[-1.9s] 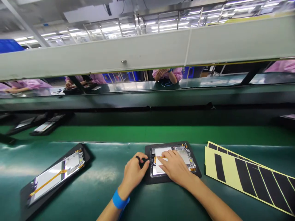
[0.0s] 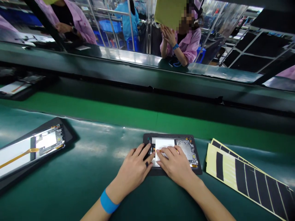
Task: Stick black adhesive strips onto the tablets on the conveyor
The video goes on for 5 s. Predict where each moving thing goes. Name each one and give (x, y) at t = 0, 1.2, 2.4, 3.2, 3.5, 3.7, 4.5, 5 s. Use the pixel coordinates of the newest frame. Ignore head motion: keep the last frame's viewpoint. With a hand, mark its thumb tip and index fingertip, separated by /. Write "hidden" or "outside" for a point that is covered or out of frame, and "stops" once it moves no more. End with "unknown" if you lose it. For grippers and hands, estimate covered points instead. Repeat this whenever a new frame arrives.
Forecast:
black adhesive strip: (147, 164) (151, 165) (151, 169) (147, 169) (147, 169) (147, 170) (145, 164) (114, 156)
left hand: (150, 162)/(155, 152) (152, 162)/(155, 152) (152, 164)/(156, 153) (151, 162)/(154, 154) (151, 164)/(155, 153) (151, 164)/(155, 154) (149, 167)/(156, 154) (98, 144)/(121, 132)
right hand: (157, 160)/(157, 151) (156, 163)/(156, 152) (160, 162)/(157, 151) (158, 167)/(156, 153) (158, 166)/(156, 153) (159, 165)/(156, 153) (159, 160)/(155, 151) (149, 160)/(146, 159)

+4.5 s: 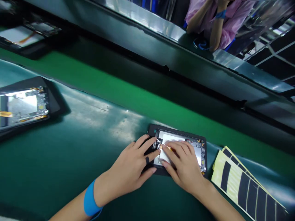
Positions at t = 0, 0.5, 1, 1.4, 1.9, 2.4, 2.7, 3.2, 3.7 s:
black adhesive strip: (147, 160) (113, 154) (95, 153) (90, 155) (95, 150) (119, 141) (140, 153) (144, 160) (146, 160)
left hand: (152, 165)/(162, 151) (92, 132)/(128, 120) (121, 153)/(109, 118) (115, 164)/(102, 112) (121, 154)/(97, 110) (134, 148)/(145, 131) (142, 156)/(155, 149) (148, 161)/(161, 154) (153, 164)/(164, 152)
right hand: (165, 160)/(162, 147) (156, 161)/(152, 159) (126, 158)/(131, 162) (125, 157)/(130, 162) (123, 157)/(127, 162) (162, 146)/(164, 150) (160, 149)/(163, 155) (159, 144)/(162, 152) (161, 142)/(162, 150)

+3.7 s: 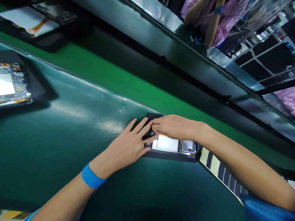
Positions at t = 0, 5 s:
black adhesive strip: (145, 145) (137, 136)
left hand: (152, 148)/(162, 138) (147, 137)/(153, 125)
right hand: (159, 130)/(160, 136) (171, 111)/(168, 104)

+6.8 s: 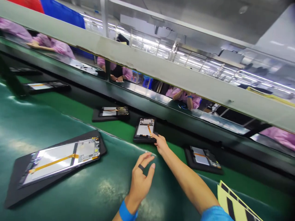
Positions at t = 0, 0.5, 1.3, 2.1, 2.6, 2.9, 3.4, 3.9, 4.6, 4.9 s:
open tablet on black foam pad: (145, 130) (200, 199) (184, 192) (184, 188) (185, 190) (185, 189) (183, 187) (183, 185) stops
black adhesive strip: (142, 168) (145, 171) (152, 171) (156, 179) (159, 186) (160, 182) (158, 179) (155, 176) (156, 179) (154, 183)
left hand: (151, 164)/(154, 158) (158, 168)/(159, 162) (159, 177)/(159, 176) (160, 187)/(165, 187) (162, 199)/(166, 198) (165, 185)/(165, 191) (165, 184)/(165, 190) (160, 181)/(160, 185) (159, 182)/(159, 186) (159, 185)/(161, 184)
right hand: (153, 131)/(153, 131) outside/(208, 218) (194, 215)/(192, 197) (168, 201)/(166, 191) (171, 198)/(171, 201) (173, 189)/(173, 195) (170, 191)/(170, 188) (171, 188)/(169, 190) (172, 190)/(168, 193) (172, 189)/(169, 193)

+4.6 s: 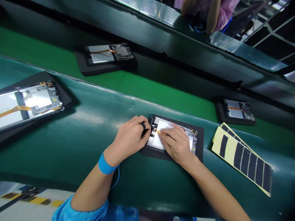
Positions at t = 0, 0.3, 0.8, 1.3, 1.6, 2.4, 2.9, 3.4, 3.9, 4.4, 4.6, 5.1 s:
black adhesive strip: (144, 126) (142, 129) (144, 134) (144, 137) (145, 137) (141, 142) (143, 143) (144, 143) (144, 143) (142, 143) (142, 143) (144, 139)
left hand: (148, 129)/(149, 131) (146, 132)/(151, 130) (147, 139)/(155, 133) (146, 140)/(154, 133) (147, 141)/(156, 131) (144, 143)/(154, 131) (146, 145)/(156, 132) (147, 145)/(156, 133) (147, 146)/(155, 132) (145, 145)/(154, 132) (145, 145)/(154, 132) (149, 147)/(156, 131)
right hand: (163, 135)/(158, 138) (163, 135)/(158, 138) (162, 135)/(158, 138) (162, 136)/(157, 137) (162, 136)/(157, 136) (165, 140)/(156, 134) (167, 138)/(158, 133) (168, 137)/(157, 132) (169, 136)/(157, 131) (164, 139)/(157, 132) (163, 139)/(156, 132) (163, 142)/(158, 133)

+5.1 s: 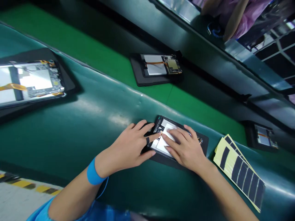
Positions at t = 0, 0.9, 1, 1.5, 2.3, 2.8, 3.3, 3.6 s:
open tablet on black foam pad: (177, 142) (177, 158) (177, 158) (177, 158) (177, 158) (177, 158) (177, 158) (169, 151)
black adhesive strip: (148, 141) (110, 127) (123, 130) (149, 148) (147, 144) hidden hidden hidden
left hand: (153, 149)/(162, 134) (132, 136)/(123, 94) (140, 137)/(148, 109) (156, 153)/(147, 163) (153, 147)/(166, 139) (147, 140)/(157, 138) (151, 142)/(160, 135) (154, 144)/(161, 134)
right hand: (168, 146)/(163, 136) (139, 139)/(136, 137) (148, 136)/(145, 134) (150, 147)/(147, 148) (174, 128)/(173, 131) (163, 133)/(160, 136) (163, 132)/(161, 134) (177, 133)/(177, 126)

